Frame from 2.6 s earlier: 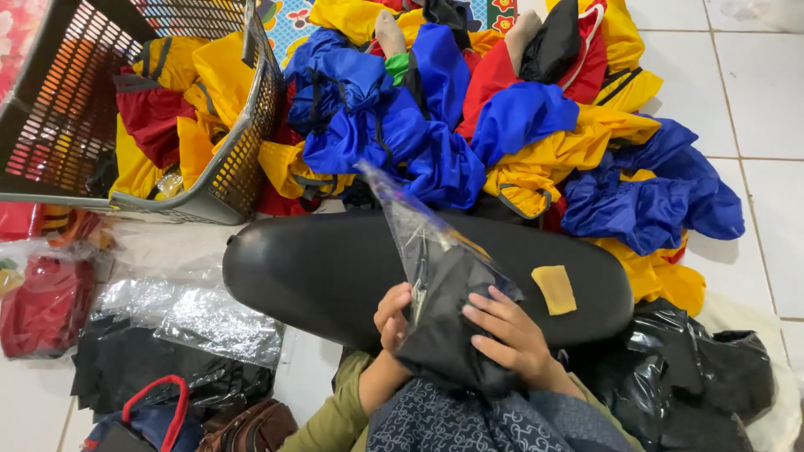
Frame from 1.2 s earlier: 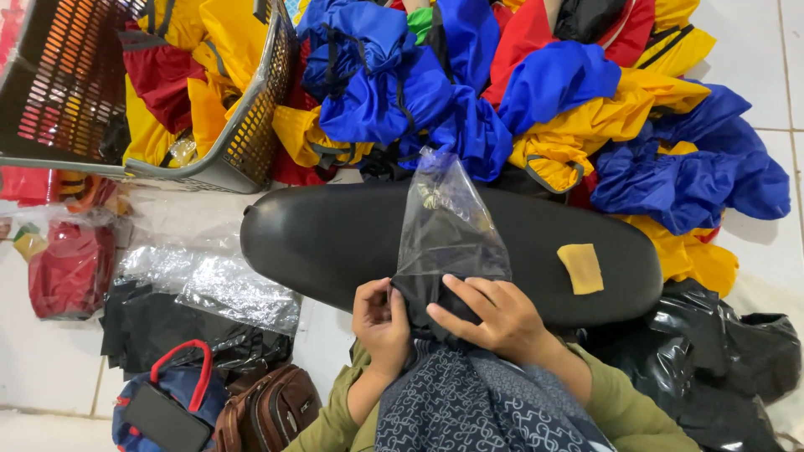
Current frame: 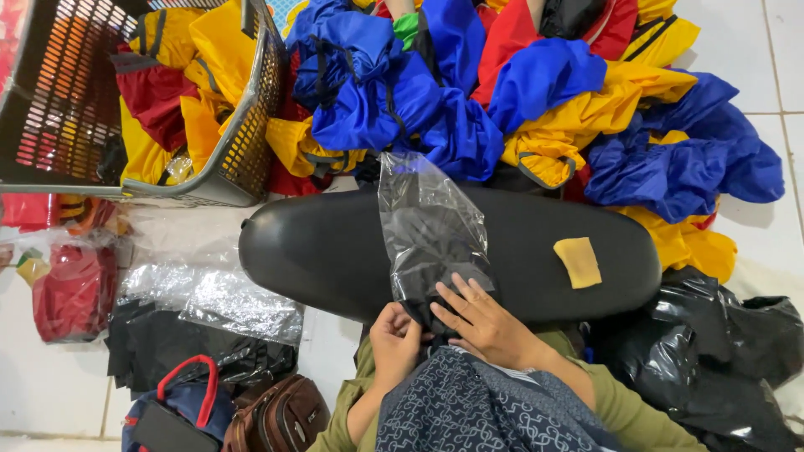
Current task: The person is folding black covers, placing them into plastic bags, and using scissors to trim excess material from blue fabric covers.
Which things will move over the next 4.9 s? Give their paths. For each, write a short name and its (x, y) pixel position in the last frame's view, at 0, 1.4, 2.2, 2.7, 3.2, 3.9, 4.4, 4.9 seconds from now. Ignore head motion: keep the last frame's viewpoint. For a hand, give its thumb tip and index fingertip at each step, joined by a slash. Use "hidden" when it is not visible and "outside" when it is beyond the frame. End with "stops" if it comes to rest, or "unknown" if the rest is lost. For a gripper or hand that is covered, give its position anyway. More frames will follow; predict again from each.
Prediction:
folded black fabric cover: (433, 257) (425, 225) (432, 225) (429, 230) (439, 274) (445, 270) (439, 269) (437, 272)
clear plastic bag: (432, 235) (437, 254) (446, 254) (436, 259) (442, 285) (449, 283) (440, 282) (438, 282)
left hand: (421, 308)/(417, 321) (445, 341)/(446, 350) (380, 289)/(376, 257) (404, 280)/(408, 278) (399, 302)/(407, 297) (396, 297)/(406, 292) (383, 284)/(399, 285) (380, 282)/(395, 284)
right hand: (447, 339)/(432, 306) (453, 269)/(412, 250) (460, 348)/(437, 332) (470, 274)/(485, 232) (498, 286)/(487, 274) (516, 298)/(491, 289) (503, 286)/(482, 285) (502, 287)/(480, 287)

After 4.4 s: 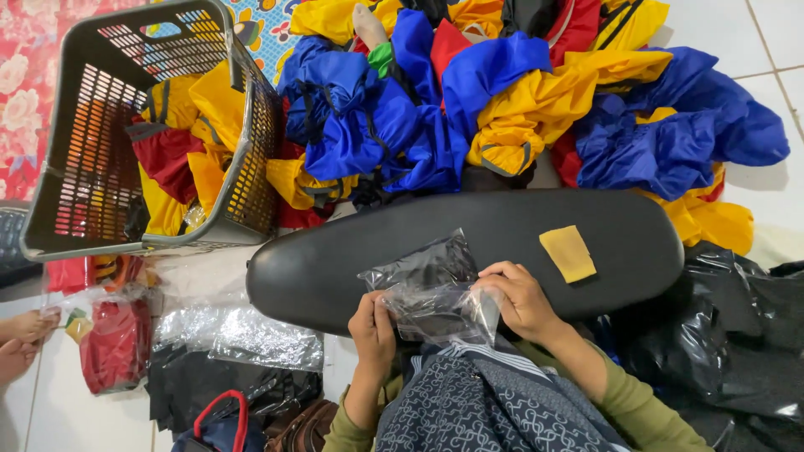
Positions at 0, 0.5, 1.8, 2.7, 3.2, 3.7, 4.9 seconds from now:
folded black fabric cover: (430, 279) (427, 282) (414, 261) (415, 257) (418, 246) (419, 248) (450, 269)
clear plastic bag: (432, 291) (429, 292) (414, 259) (415, 257) (418, 246) (419, 248) (450, 269)
left hand: (378, 300)/(394, 299) (374, 299)/(390, 299) (441, 296)/(442, 261) (449, 290)/(435, 252) (449, 289)/(436, 251) (450, 286)/(434, 250) (407, 284)/(412, 269)
right hand: (492, 287)/(474, 289) (490, 288)/(472, 291) (476, 245)/(478, 229) (439, 276)/(427, 245) (444, 273)/(434, 240) (446, 272)/(433, 240) (493, 264)/(498, 275)

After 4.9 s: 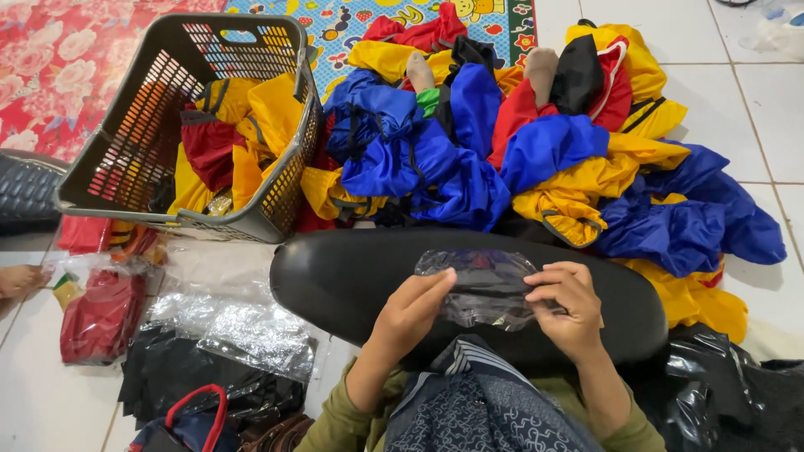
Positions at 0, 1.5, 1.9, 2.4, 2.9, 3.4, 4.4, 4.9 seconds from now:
folded black fabric cover: (484, 286) (471, 297) (467, 294) (464, 297) (467, 295) (471, 296) (479, 297) (479, 300)
clear plastic bag: (484, 286) (471, 297) (467, 294) (464, 297) (467, 295) (471, 296) (479, 297) (479, 300)
left hand: (442, 293)/(454, 277) (437, 335)/(432, 293) (432, 318)/(431, 317) (235, 309)/(213, 309) (235, 371)/(218, 400) (242, 362)/(231, 392) unknown
right hand: (521, 291)/(526, 302) (442, 325)/(434, 289) (449, 316)/(436, 284) (444, 318)/(433, 286) (441, 316)/(433, 284) (443, 317)/(433, 285) (448, 318)/(440, 285) (448, 320)/(440, 287)

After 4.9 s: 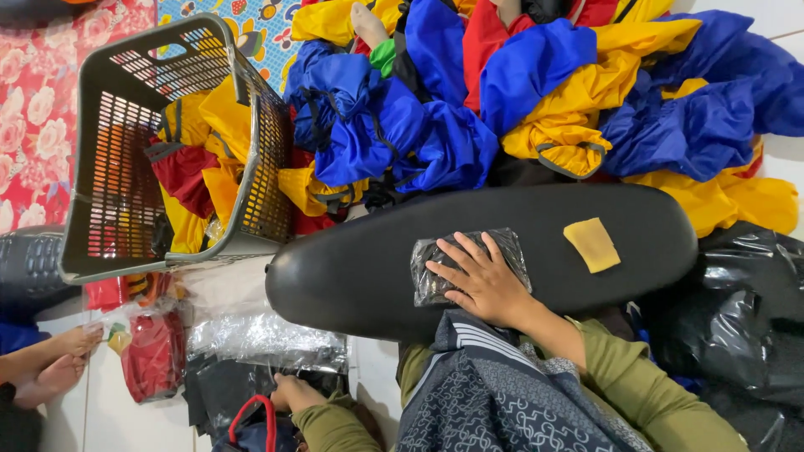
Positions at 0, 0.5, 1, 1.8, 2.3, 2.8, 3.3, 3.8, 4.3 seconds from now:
folded black fabric cover: (470, 267) (468, 268) (471, 263) (511, 262) (514, 313) (524, 327) (517, 306) (530, 304) (518, 320)
clear plastic bag: (470, 267) (468, 268) (471, 263) (514, 270) (521, 322) (535, 336) (523, 316) (532, 314) (518, 325)
black plastic mailer bag: hidden (206, 340) (378, 208) (396, 264) (420, 233) (414, 243) (425, 214) (442, 217) (446, 232)
right hand: (444, 295)/(426, 265) (442, 293)/(426, 263) (443, 292)/(447, 241) (504, 275)/(536, 230) (509, 333)/(479, 264) (529, 335)/(485, 275) (503, 310)/(502, 245) (502, 288)/(526, 240) (510, 295)/(514, 277)

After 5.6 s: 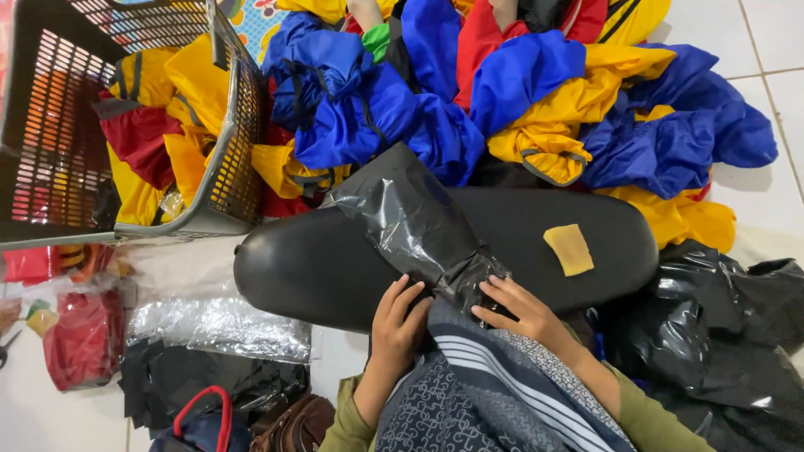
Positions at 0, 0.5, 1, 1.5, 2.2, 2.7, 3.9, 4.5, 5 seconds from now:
folded black fabric cover: (475, 286) (442, 266) (443, 281) (430, 276) (432, 272) hidden hidden hidden hidden
clear plastic bag: (477, 286) (443, 266) (443, 281) (430, 276) (432, 272) hidden hidden hidden hidden
black plastic mailer bag: (408, 223) (376, 209) (386, 224) (383, 214) (394, 213) (393, 237) (419, 201) (456, 237) (464, 261)
left hand: (426, 307)/(426, 300) (411, 295)/(409, 294) (407, 311)/(372, 290) (396, 289)/(397, 267) (401, 282)/(401, 261) (407, 316)/(415, 312) (361, 223)/(390, 201) (397, 253)/(421, 233) (413, 301)/(443, 291)
right hand: (490, 322)/(474, 305) (459, 291)/(439, 282) (469, 318)/(456, 291) (448, 323)/(435, 293) (412, 303)/(425, 270) (433, 288)/(419, 287) (468, 193)/(453, 192) (538, 245)/(520, 238) (533, 320)/(524, 304)

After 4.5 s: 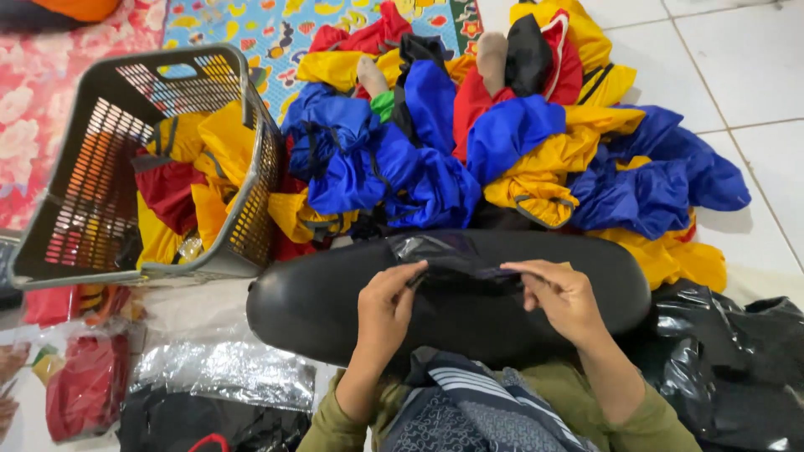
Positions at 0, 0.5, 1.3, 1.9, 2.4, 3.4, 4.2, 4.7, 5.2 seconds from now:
black plastic mailer bag: (455, 266) (463, 290) (458, 303) (461, 282) (451, 273) (455, 274) (449, 279) (462, 242) (459, 292)
left hand: (402, 282)/(423, 262) (417, 330)/(445, 319) (455, 363)/(457, 346) (453, 302)/(440, 301) (469, 290)/(466, 254) (467, 290)/(463, 254) (431, 276)/(429, 255) (396, 302)/(390, 262) (431, 282)/(433, 262)
right hand: (529, 273)/(512, 266) (529, 343)/(520, 329) (502, 364)/(484, 341) (484, 296)/(504, 326) (476, 286)/(490, 269) (443, 320)/(446, 267) (456, 285)/(477, 244) (479, 291)/(469, 258) (444, 356)/(437, 306)

